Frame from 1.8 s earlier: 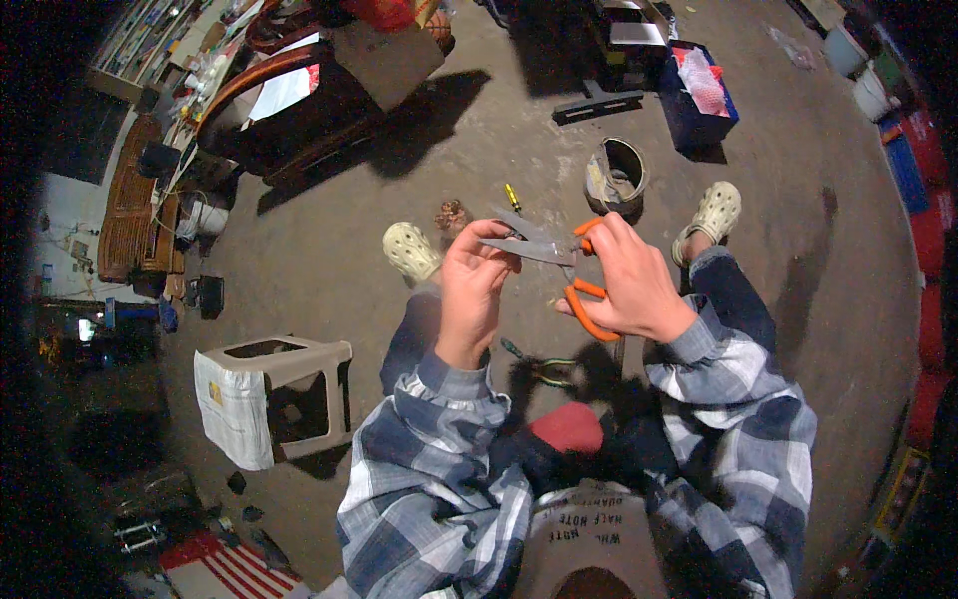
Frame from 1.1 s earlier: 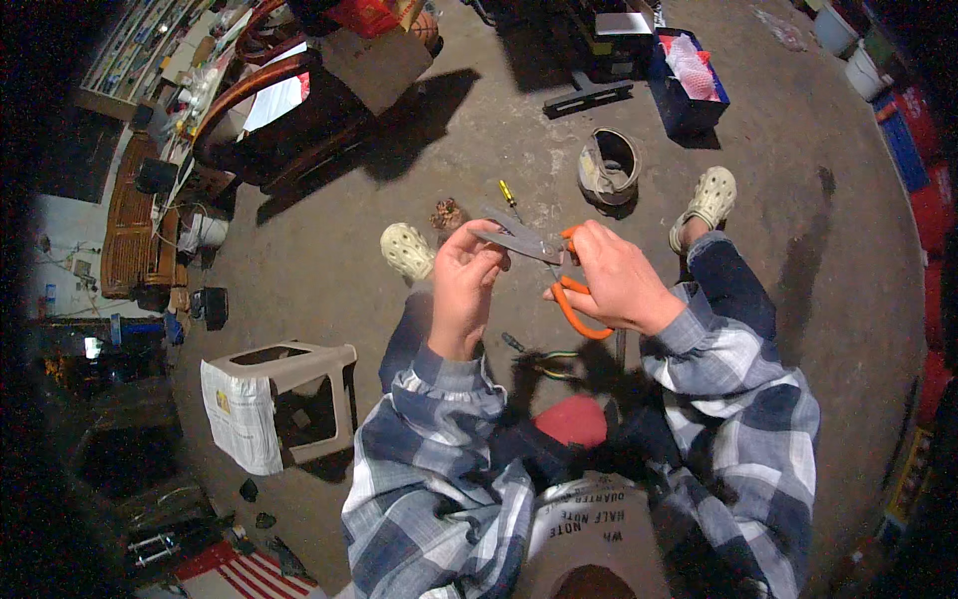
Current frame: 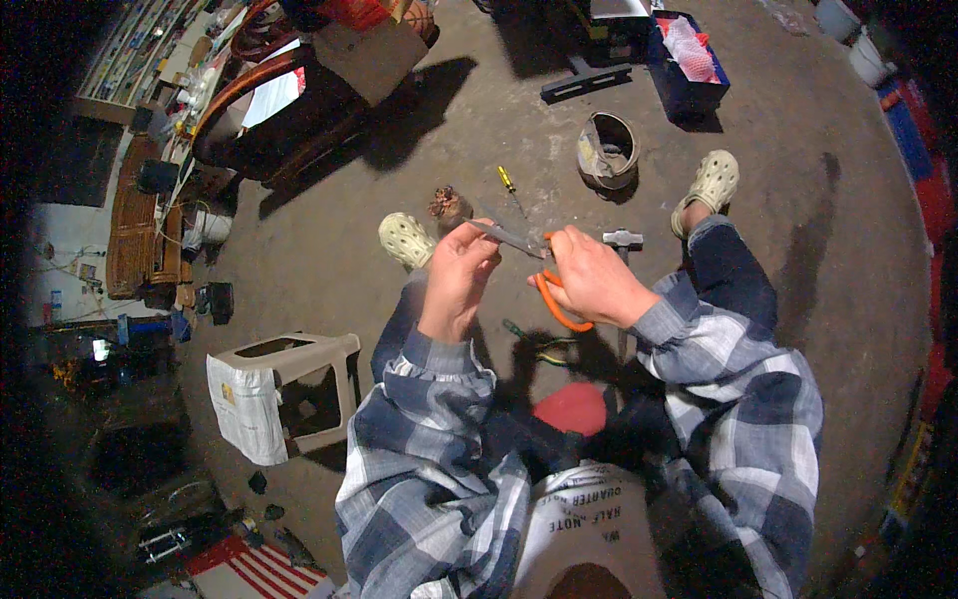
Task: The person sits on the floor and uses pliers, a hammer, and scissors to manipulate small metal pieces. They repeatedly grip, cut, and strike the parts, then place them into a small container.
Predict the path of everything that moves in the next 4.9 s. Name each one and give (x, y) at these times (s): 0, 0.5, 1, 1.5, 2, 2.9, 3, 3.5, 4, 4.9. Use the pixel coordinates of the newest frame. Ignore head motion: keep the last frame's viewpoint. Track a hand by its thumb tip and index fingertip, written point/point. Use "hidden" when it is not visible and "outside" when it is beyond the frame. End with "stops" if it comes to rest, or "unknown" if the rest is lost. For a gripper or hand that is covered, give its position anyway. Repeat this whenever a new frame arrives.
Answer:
orange-handled scissors: (540, 253) (536, 259) (538, 242) (530, 244) (526, 244) (530, 236) (532, 236) (530, 240) (528, 243) (533, 234)
left hand: (493, 244)/(492, 226) (491, 233)/(487, 220) (487, 225)/(484, 210) (485, 229)/(483, 216) (485, 227)/(488, 212) (487, 230)/(484, 215) (489, 230)/(484, 214) (491, 230)/(488, 218) (483, 230)/(484, 222) (478, 228)/(472, 212)
right hand: (537, 279)/(557, 244) (533, 287)/(552, 276) (531, 283)/(559, 231) (527, 278)/(553, 232) (533, 271)/(551, 237) (527, 273)/(551, 223) (527, 271)/(552, 221) (522, 278)/(550, 226) (527, 273)/(549, 233) (532, 265)/(551, 221)

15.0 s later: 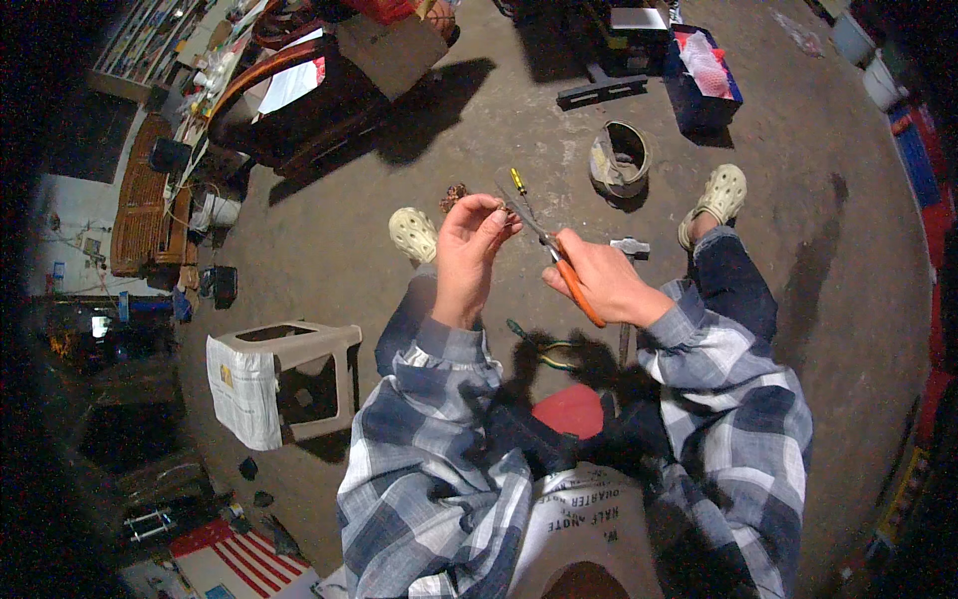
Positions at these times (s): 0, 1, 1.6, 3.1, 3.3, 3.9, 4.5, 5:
right hand: (547, 277)/(564, 253) (548, 273)/(570, 240) (544, 275)/(563, 239) (536, 273)/(567, 232) (533, 278)/(564, 240) (542, 270)/(564, 231) (544, 258)/(572, 221) (547, 261)/(569, 222)

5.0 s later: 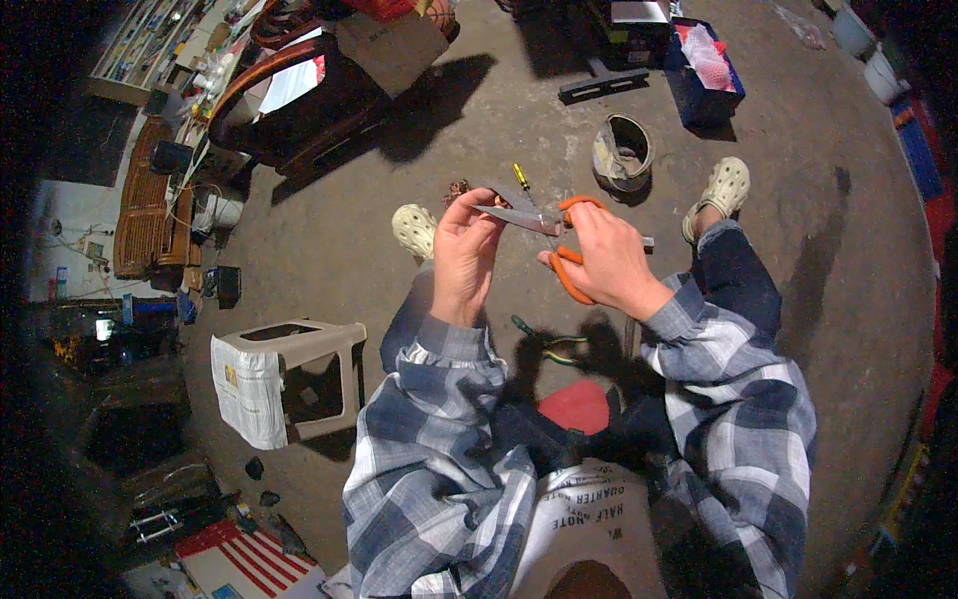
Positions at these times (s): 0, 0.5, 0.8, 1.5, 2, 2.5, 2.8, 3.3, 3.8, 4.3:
orange-handled scissors: (552, 226) (549, 228) (550, 235) (569, 230) (566, 236) (558, 242) (558, 240) (557, 244) (554, 253) (552, 243)
small metal piece with copper wire: (498, 201) (498, 205) (500, 208) (504, 215) stops
left hand: (495, 215)/(490, 195) (497, 217)/(491, 206) (497, 216)/(493, 207) (490, 220)/(493, 208) (495, 237)/(486, 225) (505, 241)/(498, 221) (504, 239)/(501, 226) stops
right hand: (551, 256)/(572, 216) (543, 261)/(572, 221) (540, 265)/(569, 230) (554, 253)/(581, 253) (561, 272)/(577, 245) (547, 286)/(575, 233) (549, 281)/(577, 229) (546, 283)/(574, 240) (543, 291)/(566, 251) (544, 279)/(573, 233)

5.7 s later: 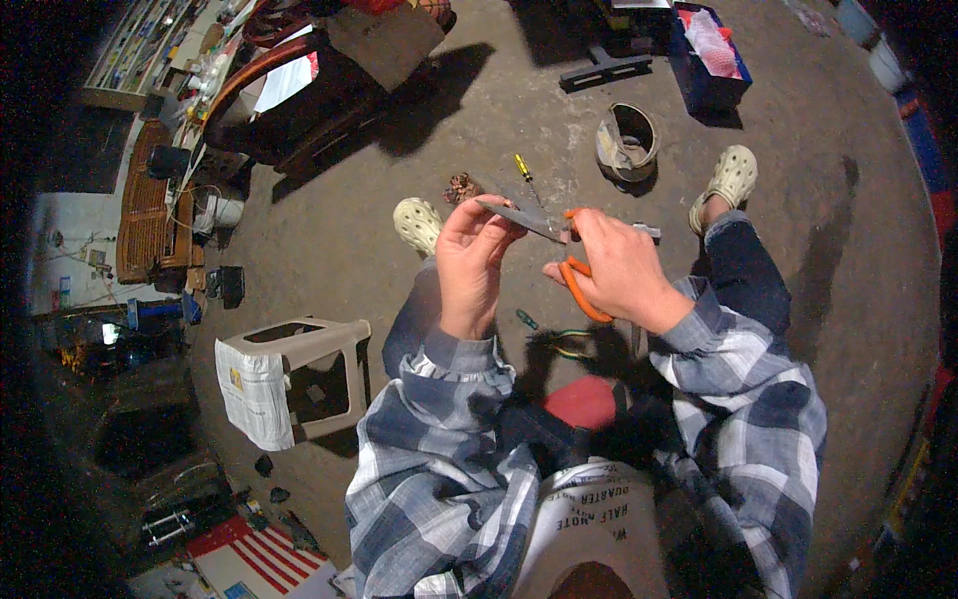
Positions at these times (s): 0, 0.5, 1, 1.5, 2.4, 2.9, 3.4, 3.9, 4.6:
orange-handled scissors: (563, 237) (555, 235) (554, 237) (552, 235) (558, 238) (553, 235) (552, 231) stops
right hand: (552, 269)/(578, 224) (548, 269)/(580, 228) (548, 264)/(575, 234) (545, 267)/(573, 230) (547, 273)/(573, 230) (539, 267)/(568, 229) (538, 264)/(569, 225) (534, 261)/(564, 230) (532, 257)/(559, 222)

